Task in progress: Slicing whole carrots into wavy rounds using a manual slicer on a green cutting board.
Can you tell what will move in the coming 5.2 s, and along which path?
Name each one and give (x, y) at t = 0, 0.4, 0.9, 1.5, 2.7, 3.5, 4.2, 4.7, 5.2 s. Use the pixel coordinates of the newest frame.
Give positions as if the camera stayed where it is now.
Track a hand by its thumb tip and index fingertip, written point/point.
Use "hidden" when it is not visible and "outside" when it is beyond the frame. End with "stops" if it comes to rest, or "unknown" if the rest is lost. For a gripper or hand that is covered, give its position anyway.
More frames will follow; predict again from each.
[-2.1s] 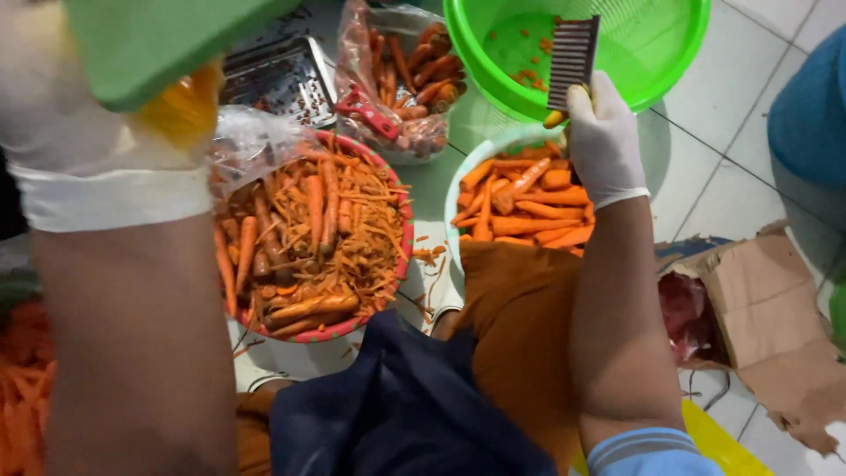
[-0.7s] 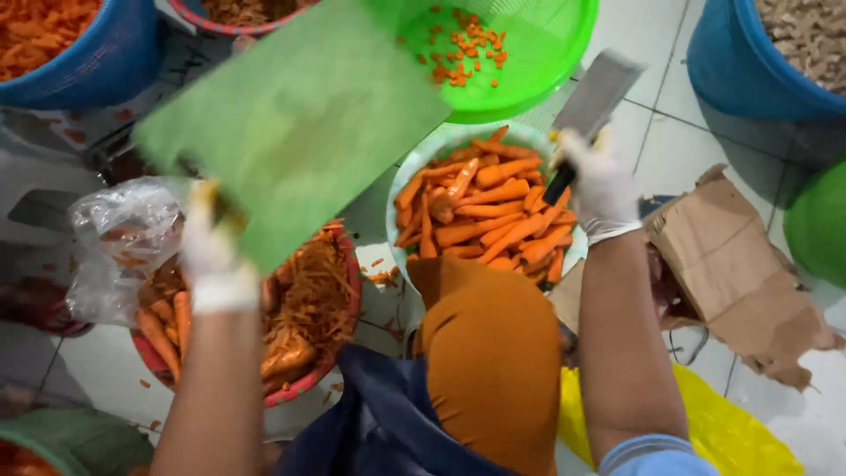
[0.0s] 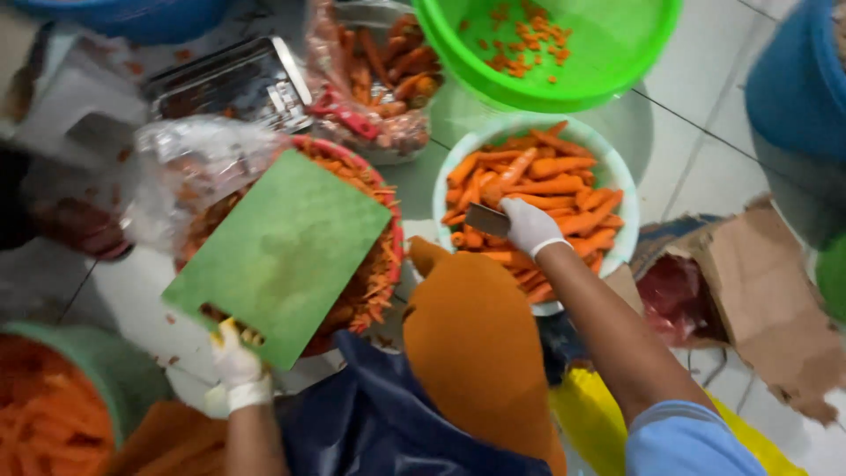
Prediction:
green cutting board: (280, 255) (315, 221) (293, 230) stops
wavy-blade crinkle cutter: (486, 219) (510, 205) (387, 149) (295, 235) (281, 258) (288, 255) (288, 256) (282, 252) (291, 255)
peeled carrot: hidden hidden (365, 201) (273, 295) (270, 299) (274, 297) stops
left hand: (225, 322)/(225, 319) (273, 290)/(237, 290) (303, 301)/(279, 270) (289, 297)/(266, 287) (298, 285)/(273, 276) stops
right hand: (507, 221)/(503, 214) (530, 218)/(524, 196) (377, 206)/(375, 169) (324, 273)/(308, 250) (309, 273)/(298, 250) (315, 272)/(306, 248) (307, 273)/(303, 251) (303, 268)/(312, 259) (315, 272)/(320, 257)

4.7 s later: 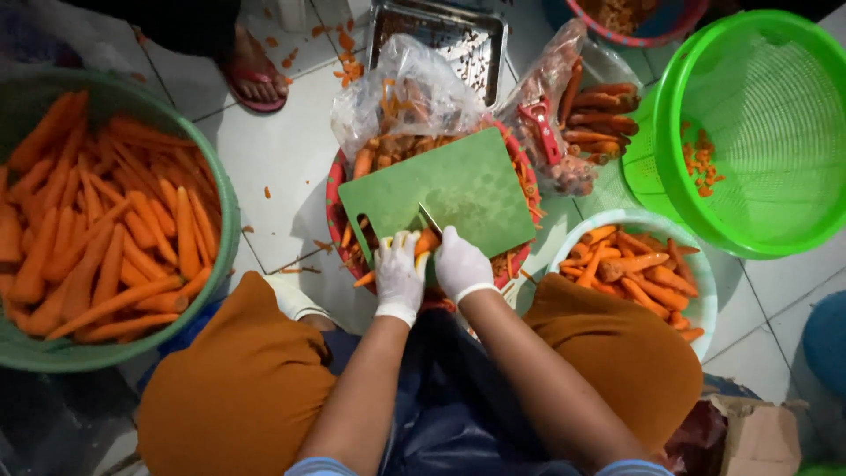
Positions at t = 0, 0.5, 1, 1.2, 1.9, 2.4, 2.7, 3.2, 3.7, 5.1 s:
wavy-blade crinkle cutter: (431, 221) (429, 226) (438, 231) (482, 194) (454, 114) (508, 193) (506, 209) (482, 226) (442, 226) (447, 217)
carrot top end piece: hidden hidden (459, 225) (459, 225) (439, 145) (432, 145) stops
right hand: (442, 246)/(448, 243) (441, 254)/(447, 243) (455, 245)/(463, 242) (472, 227)/(485, 218) (443, 152)/(448, 156) (505, 232)/(505, 216) (501, 236)/(504, 236) (485, 249)/(490, 240) (458, 251)/(463, 231) (458, 238)/(465, 237)

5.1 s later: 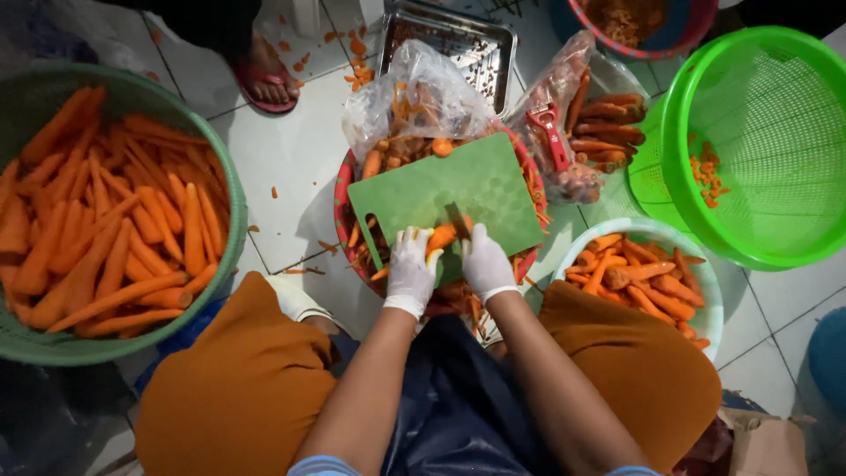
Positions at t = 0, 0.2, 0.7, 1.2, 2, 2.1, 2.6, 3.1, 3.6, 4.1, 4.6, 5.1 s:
wavy-blade crinkle cutter: (457, 221) (454, 222) (446, 228) (444, 223) (446, 233) (447, 224) (448, 241) (452, 226) (445, 241) (453, 227) (444, 243) (452, 226)
right hand: (468, 242)/(474, 241) (465, 247)/(469, 242) (461, 253)/(460, 240) (466, 247)/(464, 236) (462, 258)/(463, 237) (461, 252)/(463, 237) (467, 265)/(466, 244) (472, 251)/(471, 241) (466, 268)/(465, 248) (473, 259)/(475, 232) (464, 270)/(464, 247) (467, 251)/(470, 240)

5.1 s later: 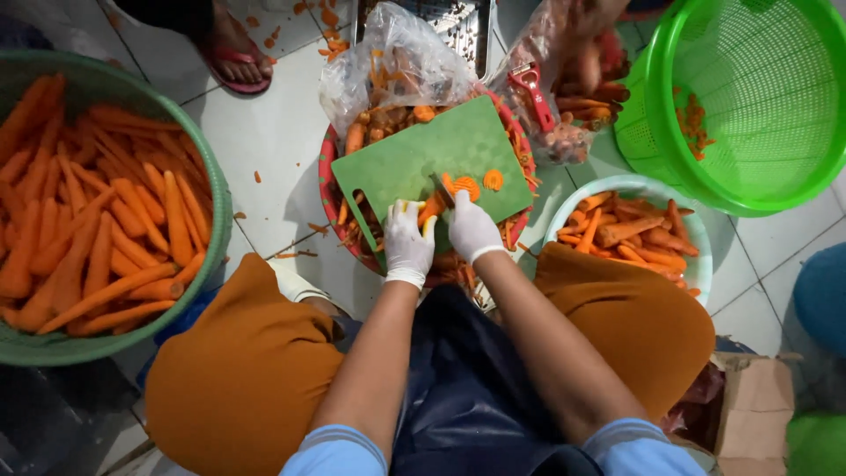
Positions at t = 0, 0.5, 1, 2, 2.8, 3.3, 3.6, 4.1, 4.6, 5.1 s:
wavy-blade crinkle cutter: (443, 190) (432, 207) (432, 213) (432, 216) (429, 215) (429, 198) (425, 219) (428, 202) (422, 214) (422, 208)
left hand: (438, 219)/(425, 208) (437, 224)/(423, 210) (440, 224)/(425, 212) (432, 230)/(420, 218) (434, 224)/(419, 220) (434, 227)/(421, 219) (434, 225)/(416, 220) (433, 226)/(419, 219) (430, 222)/(413, 213) (425, 232)/(412, 227)
right hand: (459, 215)/(462, 204) (455, 231)/(454, 210) (458, 236)/(453, 212) (457, 238)/(453, 220) (456, 237)/(451, 214) (450, 218)/(447, 201) (453, 239)/(447, 222) (449, 219)/(446, 200) (448, 237)/(444, 218) (450, 227)/(445, 212)

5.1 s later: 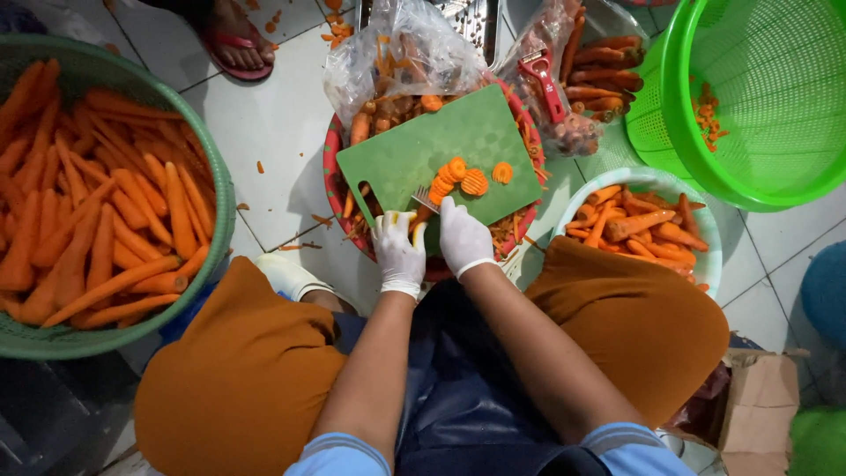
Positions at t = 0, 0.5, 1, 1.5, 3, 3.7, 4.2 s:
right hand: (454, 220)/(449, 204) (453, 230)/(446, 215) (448, 219)/(447, 206) (458, 210)/(457, 196) (455, 217)/(454, 205) (446, 231)/(440, 216) (446, 203)/(444, 192)

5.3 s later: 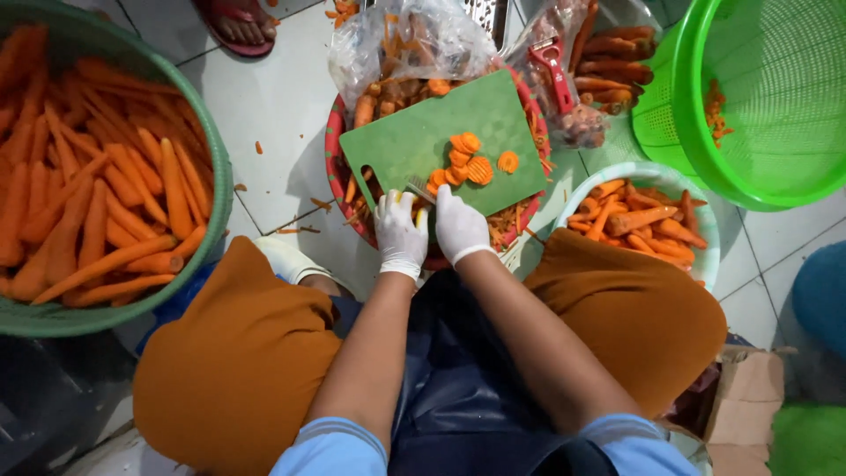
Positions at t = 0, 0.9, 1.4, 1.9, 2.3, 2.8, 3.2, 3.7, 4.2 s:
wavy-blade crinkle cutter: (422, 192) (420, 185) (423, 197) (430, 208) (416, 195) (449, 170) (491, 181) (483, 175) (445, 194)
peeled carrot: (414, 209) (413, 207) (412, 212) (414, 210) (408, 211) (401, 187) (401, 165) (401, 154) (401, 154)
left hand: (430, 212)/(415, 204) (427, 211)/(413, 203) (428, 208)/(414, 206) (428, 208)/(412, 205) (424, 213)/(410, 208) (418, 187)/(405, 180) (419, 172)/(403, 156) (428, 198)/(427, 170) (428, 210)/(416, 172)
right hand: (450, 211)/(445, 192) (444, 207)/(441, 190) (446, 218)/(444, 195) (445, 214)/(445, 193) (443, 218)/(440, 193) (452, 196)/(456, 186) (485, 207)/(487, 206) (485, 196)/(487, 193) (456, 215)/(461, 213)

